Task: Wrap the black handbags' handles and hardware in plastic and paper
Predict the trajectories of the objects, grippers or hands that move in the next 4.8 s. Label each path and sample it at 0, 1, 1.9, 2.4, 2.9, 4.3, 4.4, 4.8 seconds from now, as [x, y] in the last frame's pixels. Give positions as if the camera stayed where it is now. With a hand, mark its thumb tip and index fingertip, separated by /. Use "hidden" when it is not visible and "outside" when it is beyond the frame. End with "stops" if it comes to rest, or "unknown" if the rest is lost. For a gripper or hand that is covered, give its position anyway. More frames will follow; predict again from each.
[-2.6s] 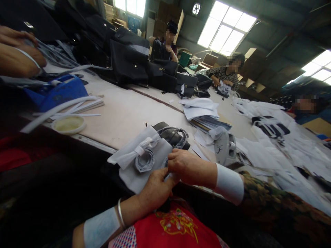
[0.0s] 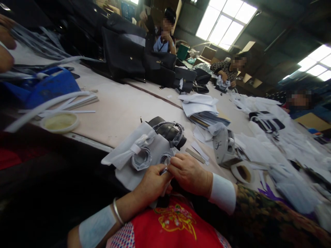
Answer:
coiled strap with white paper wrap: [166, 164] [167, 164] [170, 162] [168, 162] [168, 161] [170, 158] stops
small tan strip: [195, 155] [195, 155] [195, 155] [195, 155] [195, 155] [229, 166] [218, 160] hidden
left hand: [176, 169]/[172, 178] [172, 167]/[172, 174] [174, 166]/[172, 174] [172, 167]/[173, 177] [173, 164]/[172, 172] [176, 167]/[170, 170] [177, 167]/[172, 171] [171, 166]/[172, 174]
right hand: [168, 173]/[172, 175] [172, 177]/[167, 167] [174, 167]/[173, 174] [170, 164]/[172, 171] [169, 164]/[170, 169] [234, 166]/[236, 171] [225, 168]/[227, 173] [172, 166]/[173, 173]

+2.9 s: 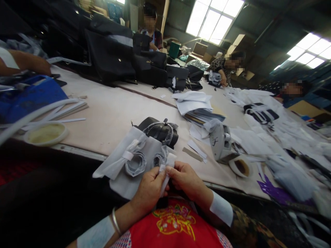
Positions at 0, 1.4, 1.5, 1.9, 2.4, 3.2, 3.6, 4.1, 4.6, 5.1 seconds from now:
small tan strip: [192, 154] [228, 162] [216, 158] hidden hidden hidden hidden hidden [176, 169] hidden
left hand: [169, 168]/[169, 176] [173, 171]/[168, 173] [174, 170]/[170, 174] [168, 170]/[170, 177] [164, 174]/[169, 177] [169, 172]/[170, 175] [171, 172]/[171, 174] [174, 173]/[173, 175] [170, 170]/[171, 174] [173, 171]/[175, 173]
right hand: [165, 169]/[166, 173] [232, 163]/[235, 168] [224, 165]/[225, 171] [168, 170]/[169, 178] [167, 166]/[173, 175] [174, 174]/[176, 170] [172, 171]/[174, 170] [176, 172]/[181, 180] [183, 167]/[178, 169] [171, 170]/[173, 182]

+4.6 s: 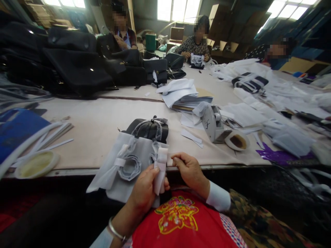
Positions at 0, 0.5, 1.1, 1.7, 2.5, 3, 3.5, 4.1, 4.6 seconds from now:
black handbag: [141, 153] [141, 153] [141, 153] [141, 153] [144, 161] [153, 171] [163, 157] [158, 154] [152, 149]
coiled strap with white paper wrap: [160, 162] [159, 160] [160, 163] [159, 165] [159, 168] [166, 162] [178, 148] [177, 149] [164, 137]
left hand: [160, 167]/[164, 170] [164, 166]/[168, 168] [163, 172]/[164, 175] [147, 205]/[136, 223] [137, 195]/[133, 183] [135, 196]/[131, 178] [153, 176]/[148, 161] [155, 171]/[150, 163] [144, 165]/[141, 152]
right hand: [174, 160]/[171, 163] [162, 166]/[167, 177] [163, 167]/[163, 172] [174, 167]/[171, 181] [179, 175]/[173, 181] [190, 177]/[175, 171] [201, 166]/[185, 158] unknown

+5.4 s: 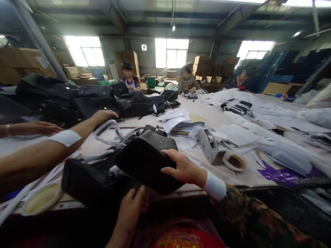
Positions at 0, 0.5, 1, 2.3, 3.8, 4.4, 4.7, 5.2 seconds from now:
black handbag: [149, 160] [169, 156] [179, 167] [176, 163] [174, 173] stops
white tissue paper sheet: hidden hidden hidden [181, 109] [176, 128] [181, 131] [176, 133] [172, 143]
left hand: [144, 185]/[147, 188] [181, 181]/[183, 172] [148, 180]/[152, 175] [179, 158]/[184, 151] unknown
right hand: [163, 172]/[161, 153] [186, 159]/[183, 154] [194, 168]/[190, 156] [187, 156]/[186, 152] [180, 116]/[177, 110] [204, 107]/[200, 103] [204, 112]/[202, 112] [197, 117]/[197, 114]

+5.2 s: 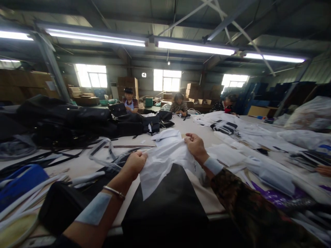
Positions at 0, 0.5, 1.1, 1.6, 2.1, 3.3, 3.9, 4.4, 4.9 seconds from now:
white tissue paper sheet: [163, 164] [158, 172] [162, 170] [159, 175] [170, 177] stops
long white wrapping strip: hidden hidden hidden hidden hidden hidden [304, 194] [205, 162] [155, 169]
left hand: [147, 154]/[147, 160] [153, 161]/[150, 161] [151, 163]/[147, 162] [154, 161]/[153, 158] [169, 182]/[168, 173] unknown
right hand: [185, 139]/[185, 136] [168, 176]/[163, 169] [167, 173]/[167, 176] [159, 188]/[158, 179] [170, 183]/[170, 174] [246, 176]/[241, 171] [320, 194]/[317, 192] [191, 146]/[190, 148] [159, 167]/[156, 169]

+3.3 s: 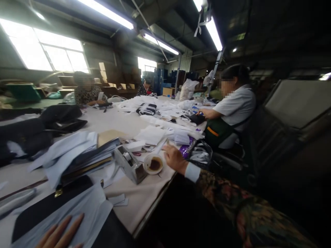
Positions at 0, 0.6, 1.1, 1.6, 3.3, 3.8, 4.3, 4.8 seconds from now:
black handbag: [78, 220] [78, 220] [78, 220] [78, 220] [78, 220] outside outside outside
white tissue paper sheet: [72, 220] [72, 220] [72, 220] [72, 220] [72, 220] [72, 220] [72, 220] outside
long white wrapping strip: hidden [193, 146] [123, 172] outside [67, 212] hidden hidden hidden
right hand: [166, 156]/[162, 152] [198, 142]/[197, 141] [94, 162]/[95, 163] [39, 236]/[33, 244] [92, 179]/[88, 183] [48, 213]/[57, 198] outside outside/[73, 246]

